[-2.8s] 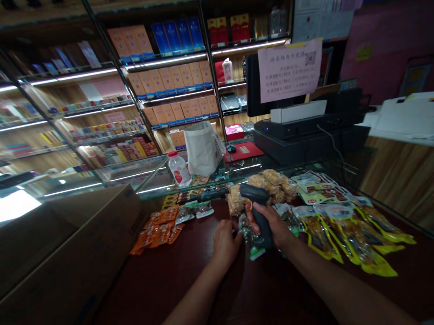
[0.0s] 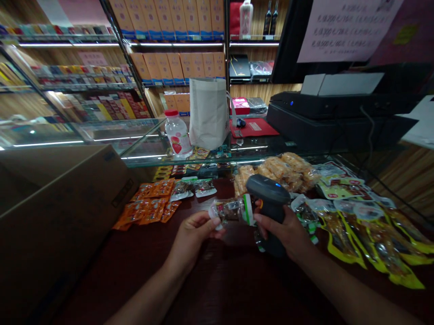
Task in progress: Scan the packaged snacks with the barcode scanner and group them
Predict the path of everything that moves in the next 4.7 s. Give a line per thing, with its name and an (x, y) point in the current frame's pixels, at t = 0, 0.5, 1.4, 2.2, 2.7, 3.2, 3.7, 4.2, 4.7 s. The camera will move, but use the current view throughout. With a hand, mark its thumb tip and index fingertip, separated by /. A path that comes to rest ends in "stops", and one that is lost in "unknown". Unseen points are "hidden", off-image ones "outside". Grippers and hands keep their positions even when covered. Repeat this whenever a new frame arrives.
dark gray barcode scanner: (271, 206) (261, 215) (263, 214) (277, 203) (284, 197) (263, 209) (263, 207) (262, 208) (271, 202)
clear snack packet with green trim: (231, 211) (215, 198) (203, 199) (197, 188) stops
clear snack packet with green trim: hidden hidden hidden (270, 240) (264, 233) (244, 225) (243, 229) (236, 222) (243, 228)
left hand: (224, 220)/(220, 221) (211, 210)/(208, 210) (202, 213)/(199, 211) (203, 202)/(205, 200) (253, 236)/(253, 228) (233, 230)/(227, 232) (234, 225)/(227, 208) (230, 223)/(225, 219) (231, 228)/(224, 229)
right hand: (254, 215)/(257, 210) (249, 221)/(253, 232) (254, 215)/(252, 224) (270, 198)/(262, 203) (278, 191)/(268, 195) (249, 214)/(252, 212) (250, 224)/(253, 219) (247, 226)/(250, 213) (256, 214)/(258, 204)

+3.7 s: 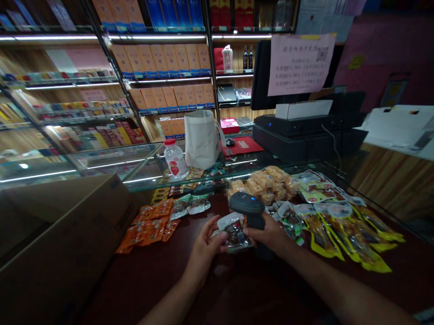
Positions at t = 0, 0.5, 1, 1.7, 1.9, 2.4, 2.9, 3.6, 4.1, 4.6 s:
dark gray barcode scanner: (252, 215) (252, 216) (259, 210) (257, 212) (259, 211) (258, 211) (250, 220) stops
clear snack packet with green trim: (235, 233) (229, 228) (235, 232) (232, 228) (234, 229) (215, 216) (208, 211) (209, 212) (207, 215) (189, 233)
left hand: (229, 233)/(223, 220) (226, 232)/(222, 230) (227, 236)/(221, 239) (227, 236)/(225, 237) (230, 242)/(227, 242) (213, 223)/(211, 226) (208, 220)/(206, 221) (207, 222)/(207, 223) (208, 222)/(205, 223) (184, 241)/(181, 238)
right hand: (243, 231)/(246, 227) (240, 233)/(243, 222) (247, 222)/(249, 213) (245, 225)/(251, 223) (247, 221)/(253, 219) (248, 215)/(248, 215) (242, 226)/(247, 234) (241, 229)/(248, 238) (241, 228)/(248, 240) (241, 226)/(247, 238)

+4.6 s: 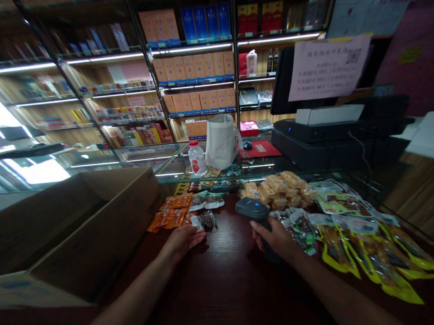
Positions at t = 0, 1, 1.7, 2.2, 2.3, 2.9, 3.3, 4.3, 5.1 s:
dark gray barcode scanner: (259, 220) (361, 245) (301, 250) (289, 243) (288, 241) (283, 251) (281, 244) (265, 263) (280, 266)
clear snack packet with green trim: hidden (268, 218) (249, 253) (249, 267) (251, 270) (247, 261) (247, 266) (226, 227) (229, 223)
left hand: (199, 229)/(197, 225) (269, 228)/(260, 221) (241, 246)/(236, 246) (238, 263)/(241, 247) (242, 277)/(247, 251) (230, 248)/(228, 250) (231, 253)/(232, 257) (214, 235)/(215, 234) (222, 226)/(217, 231)
right hand: (250, 222)/(255, 235) (344, 243)/(334, 258) (282, 253)/(289, 255) (266, 244)/(273, 238) (266, 246)/(273, 238) (263, 259)/(269, 251) (264, 256)/(267, 245) (252, 262)/(257, 271) (267, 269)/(269, 277)

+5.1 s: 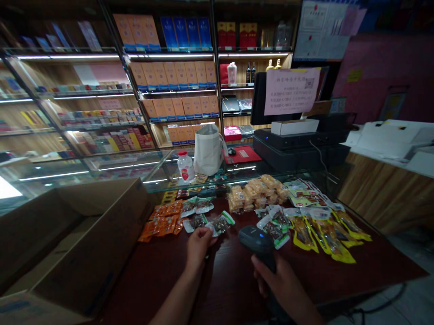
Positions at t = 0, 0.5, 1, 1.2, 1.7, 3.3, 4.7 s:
dark gray barcode scanner: (262, 253) (276, 258) (324, 247) (319, 249) (285, 244) (254, 254) (298, 246)
clear snack packet with green trim: (220, 225) (211, 218) stops
clear snack packet with green trim: hidden (270, 217) (272, 215) (272, 224) (260, 239) (222, 229) (188, 223)
left hand: (214, 229)/(209, 234) (209, 221)/(206, 227) (262, 226)/(258, 221) (260, 227)/(256, 229) (248, 247)/(240, 248) (217, 240)/(217, 241) (209, 222)/(207, 225)
right hand: (253, 256)/(255, 263) (266, 258)/(266, 267) (311, 241)/(309, 252) (307, 244)/(305, 250) (269, 247)/(277, 249) (245, 260)/(248, 261) (287, 247)/(289, 255)

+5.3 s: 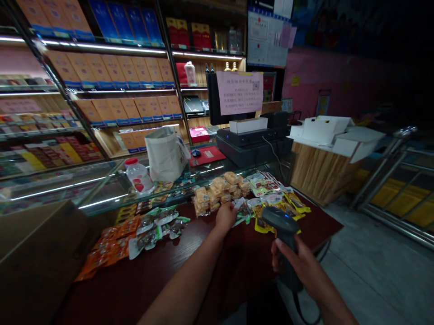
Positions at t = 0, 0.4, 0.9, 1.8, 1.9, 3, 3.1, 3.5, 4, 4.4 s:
dark gray barcode scanner: (283, 236) (271, 231) (235, 241) (219, 219) (220, 221) (211, 244) (212, 245) (225, 243) (242, 236) (277, 230)
clear snack packet with green trim: (240, 210) (232, 234) (211, 256) (188, 236) (183, 235) (181, 232) (181, 232) (151, 233) stops
left hand: (237, 209)/(235, 212) (224, 235)/(219, 240) (208, 258)/(207, 257) (184, 245)/(182, 250) (181, 243)/(180, 248) (177, 242)/(175, 246) (177, 242)/(176, 246) (151, 244)/(145, 248) (144, 239)/(137, 246) (229, 234)/(231, 221)
right hand: (275, 238)/(275, 244) (256, 236)/(261, 236) (222, 255)/(226, 244) (206, 228)/(216, 224) (207, 228)/(217, 224) (200, 253)/(209, 256) (202, 253)/(210, 256) (216, 252)/(222, 253) (234, 242)/(239, 244) (266, 230)/(270, 235)

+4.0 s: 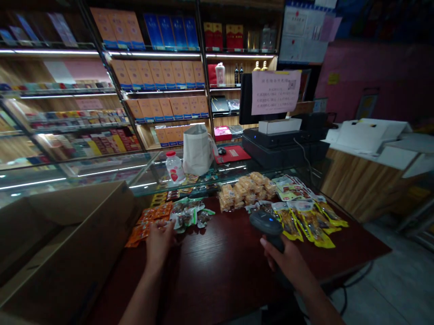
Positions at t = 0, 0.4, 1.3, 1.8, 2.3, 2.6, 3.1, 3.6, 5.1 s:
dark gray barcode scanner: (271, 234) (310, 235) (308, 238) (275, 236) (265, 229) (256, 219) (256, 205) (240, 224) (248, 232)
clear snack packet with green trim: (258, 215) (258, 215) (256, 230) (248, 245) (238, 242) (220, 223) (206, 218) (206, 216) (186, 211)
left hand: (179, 219)/(173, 224) (253, 230)/(256, 218) (254, 225)/(253, 219) (250, 243)/(243, 239) (230, 243)/(229, 242) (213, 231)/(209, 232) (200, 225)/(198, 226) (203, 225)/(199, 226) (176, 210)/(174, 213)
right hand: (263, 238)/(266, 241) (297, 232)/(300, 239) (295, 238)/(296, 244) (266, 246)/(271, 243) (251, 240)/(258, 238) (245, 226)/(248, 222) (254, 211)/(252, 215) (237, 232)/(240, 236) (246, 230)/(242, 235)

